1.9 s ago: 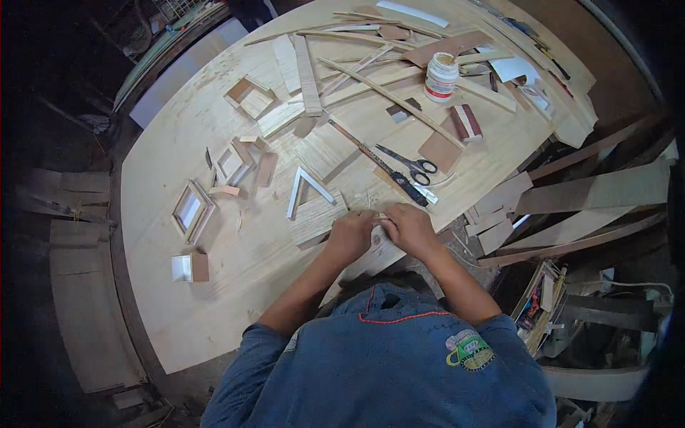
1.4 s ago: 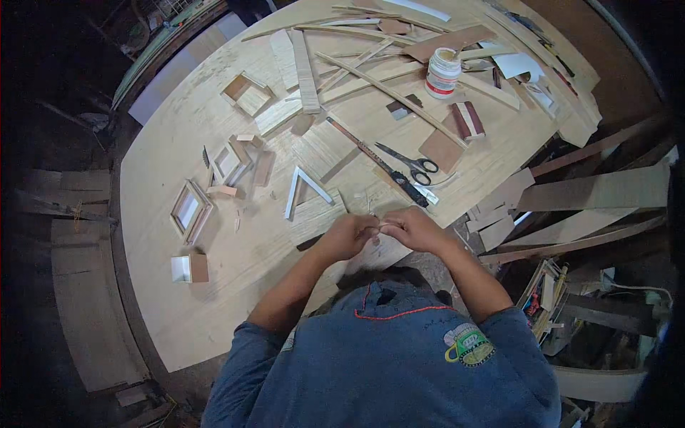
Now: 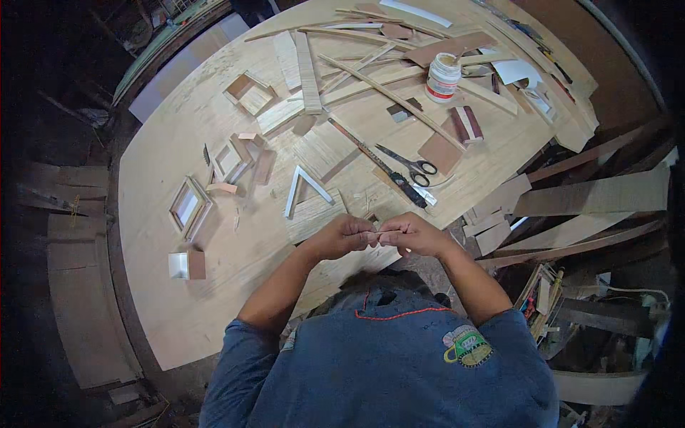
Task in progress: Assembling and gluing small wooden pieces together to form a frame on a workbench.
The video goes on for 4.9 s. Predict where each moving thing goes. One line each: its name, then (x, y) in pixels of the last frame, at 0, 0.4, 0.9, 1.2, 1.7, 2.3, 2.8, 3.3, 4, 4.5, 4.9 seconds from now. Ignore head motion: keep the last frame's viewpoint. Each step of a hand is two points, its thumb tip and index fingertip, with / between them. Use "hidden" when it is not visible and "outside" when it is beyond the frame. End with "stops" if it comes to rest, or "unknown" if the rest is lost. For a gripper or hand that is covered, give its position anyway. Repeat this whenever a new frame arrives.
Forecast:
black-handled scissors: (411, 165) (411, 165) (411, 165) (411, 165) (411, 165) (411, 165) (391, 156) (410, 165) (416, 166) (383, 206) (380, 223)
short pale wooden strip: (378, 232) (376, 233) (376, 232) (373, 225) (378, 245) (374, 231) (347, 221) (329, 229) (340, 213) (351, 208) (354, 212)
left hand: (376, 237)/(370, 248) (373, 236)/(374, 250) (375, 239)/(377, 247) (369, 229)/(366, 231) (371, 251)/(373, 249) (366, 232)/(376, 238) (348, 212)/(352, 228) (317, 215)/(330, 232) (333, 212)/(349, 214) (344, 213)/(355, 212) (356, 220)/(365, 221)
right hand: (380, 240)/(376, 247) (382, 237)/(377, 247) (378, 237)/(377, 246) (378, 234)/(379, 222) (380, 246)/(383, 255) (386, 235)/(380, 248) (390, 152)/(389, 156) (418, 176)/(421, 170) (432, 177)/(427, 162) (407, 233)/(393, 203) (407, 257)/(389, 215)

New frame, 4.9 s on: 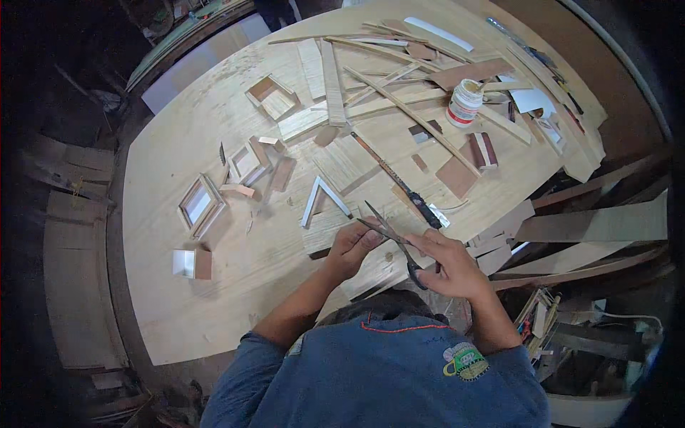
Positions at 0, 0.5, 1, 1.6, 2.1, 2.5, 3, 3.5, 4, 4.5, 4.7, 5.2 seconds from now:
black-handled scissors: (398, 240) (413, 222) (401, 194) stops
reddish-brown sanding block: (483, 151) (483, 151) (483, 151) (433, 184) (426, 237) (429, 260) (310, 274) (305, 277) (368, 269) (357, 298) (337, 299) (314, 292)
short pale wooden strip: (375, 228) (377, 231) (368, 240) (387, 227) (392, 249) (369, 247) (349, 253) (328, 259) (307, 265) (334, 266) (324, 268) (318, 263)
left hand: (377, 235)/(384, 237) (377, 231)/(381, 239) (362, 234)/(369, 245) (386, 236)/(393, 234) (389, 258)/(384, 262) (376, 260)/(374, 257) (318, 235)/(340, 230) (307, 254)/(333, 257) (301, 256)/(311, 273) (325, 258)/(352, 258) (321, 255)/(347, 258) (283, 237)/(338, 237)
right hand: (421, 275)/(408, 233) (418, 243)/(418, 219) (411, 197)/(418, 194) (431, 200)/(428, 172) (420, 268)/(415, 232) (408, 283)/(407, 248) (316, 271)/(320, 232) (309, 267)/(317, 234) (373, 263)/(387, 233) (360, 296)/(374, 269) (338, 297)/(349, 272) (313, 290)/(320, 269)

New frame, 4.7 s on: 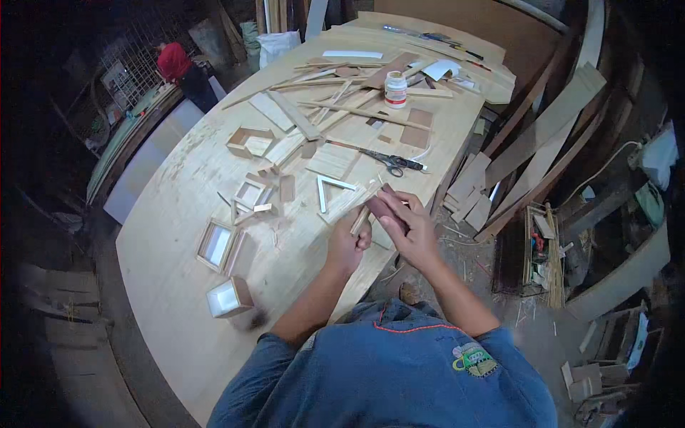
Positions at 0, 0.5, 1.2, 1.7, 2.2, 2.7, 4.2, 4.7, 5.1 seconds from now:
reddish-brown sanding block: (386, 209) (369, 207) (364, 206) (365, 193) (361, 186) (355, 180) (336, 200) (338, 189) (375, 165)
short pale wooden strip: (360, 220) (352, 219) (354, 216) (355, 210) (349, 209) (341, 203) hidden (329, 206) (340, 194)
left hand: (353, 207)/(372, 206) (319, 206)/(358, 195) (313, 203)/(366, 189) (326, 193)/(367, 189) (310, 194)/(361, 187) (301, 190)/(356, 181) (289, 199)/(347, 179) (283, 193)/(334, 172) (328, 180)/(350, 179)
right hand: (384, 221)/(383, 195) (364, 223)/(362, 200) (361, 225)/(360, 194) (363, 214)/(359, 191) (363, 205)/(361, 177) (355, 198)/(354, 172) (345, 211)/(336, 185) (346, 202)/(339, 176) (375, 179)/(374, 154)

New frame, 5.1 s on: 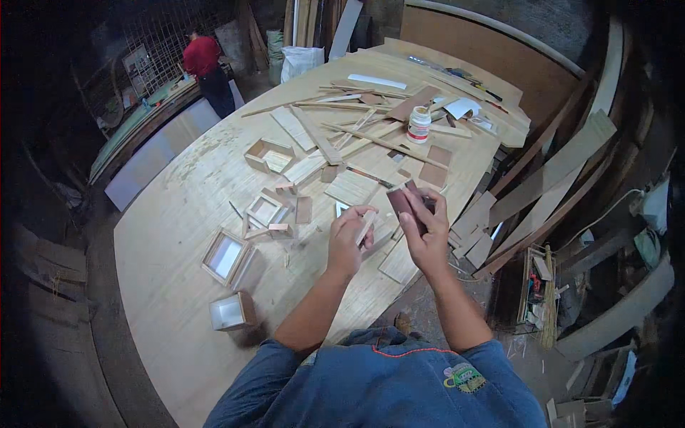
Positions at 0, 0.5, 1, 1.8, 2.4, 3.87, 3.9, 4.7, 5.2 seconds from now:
reddish-brown sanding block: (408, 204) (401, 227) (406, 232) (398, 266) (392, 250) (369, 236) (378, 230) (431, 186) (431, 186)
short pale wooden strip: (365, 227) (371, 231) (376, 236) (380, 261) (376, 266) (350, 252) (353, 249) (357, 249) (383, 235)
left hand: (356, 212)/(376, 213) (379, 233)/(385, 223) (379, 246)/(389, 221) (402, 275)/(395, 261) (382, 274)/(384, 257) (325, 239)/(354, 240) (326, 238)/(353, 243) (357, 250)/(356, 242) (373, 241)/(370, 236)
right hand: (403, 217)/(406, 192) (395, 240)/(396, 216) (401, 244)/(403, 221) (395, 276)/(392, 257) (390, 260)/(390, 239) (365, 248)/(365, 228) (370, 243)/(370, 224) (386, 226)/(384, 216) (384, 244)/(385, 238)

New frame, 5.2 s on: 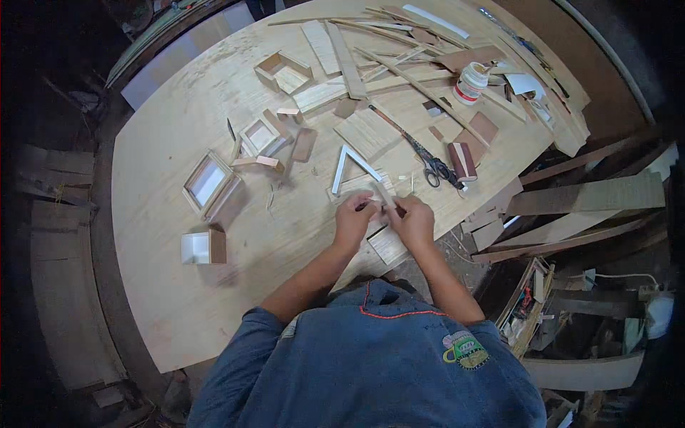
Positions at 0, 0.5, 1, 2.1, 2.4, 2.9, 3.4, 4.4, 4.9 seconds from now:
short pale wooden strip: (387, 199) (385, 192) (384, 192) (385, 190) (388, 189) stops
short pale wooden strip: (410, 201) (410, 201) (410, 201) (410, 201) (410, 201) (410, 201) (410, 201) (410, 201) (372, 210)
left hand: (375, 202)/(373, 194) (368, 202)/(367, 188) (368, 205)/(368, 193) (368, 207)/(368, 195) (368, 207)/(368, 195) (367, 207)/(369, 196) (369, 207)/(369, 196) (327, 218)/(328, 208) (315, 232)/(317, 221)
right hand: (386, 210)/(390, 203) (387, 207)/(400, 204) (396, 213)/(397, 194) (389, 207)/(396, 192) (392, 203)/(399, 194) (394, 198)/(399, 187) (394, 198)/(401, 188) (435, 200)/(434, 192) (398, 220)/(392, 211)

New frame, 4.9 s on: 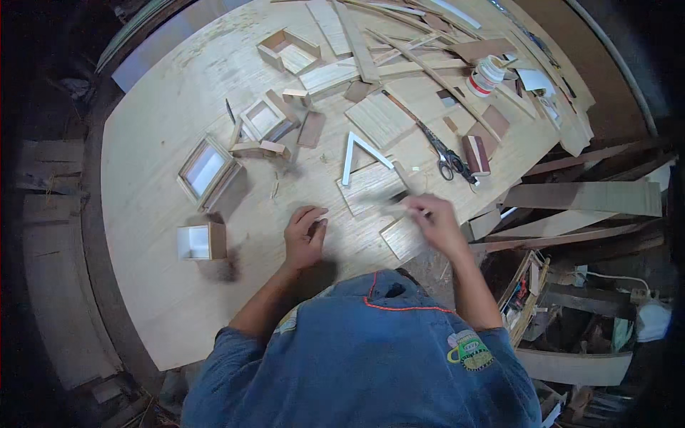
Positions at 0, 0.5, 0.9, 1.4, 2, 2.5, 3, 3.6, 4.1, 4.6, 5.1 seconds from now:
short pale wooden strip: (383, 201) (353, 199) (352, 197) (354, 198) (352, 198) (353, 198) (352, 200) (352, 200) (344, 207) stops
left hand: (323, 223)/(324, 211) (343, 209)/(337, 193) (350, 210)/(342, 190) (351, 211)/(342, 191) (348, 210)/(340, 189) (348, 210)/(340, 188) (346, 210)/(339, 184) (358, 219)/(339, 185) (344, 206)/(332, 179) (349, 198)/(342, 181) (347, 198)/(342, 183)
right hand: (410, 213)/(405, 203) (366, 206)/(364, 210) (362, 204)/(368, 206) (363, 203)/(369, 202) (354, 210)/(365, 199) (354, 212)/(364, 200) (358, 216)/(363, 199) (400, 174)/(404, 162) (400, 169)/(403, 159) (392, 172)/(396, 166) (392, 171)/(396, 166)

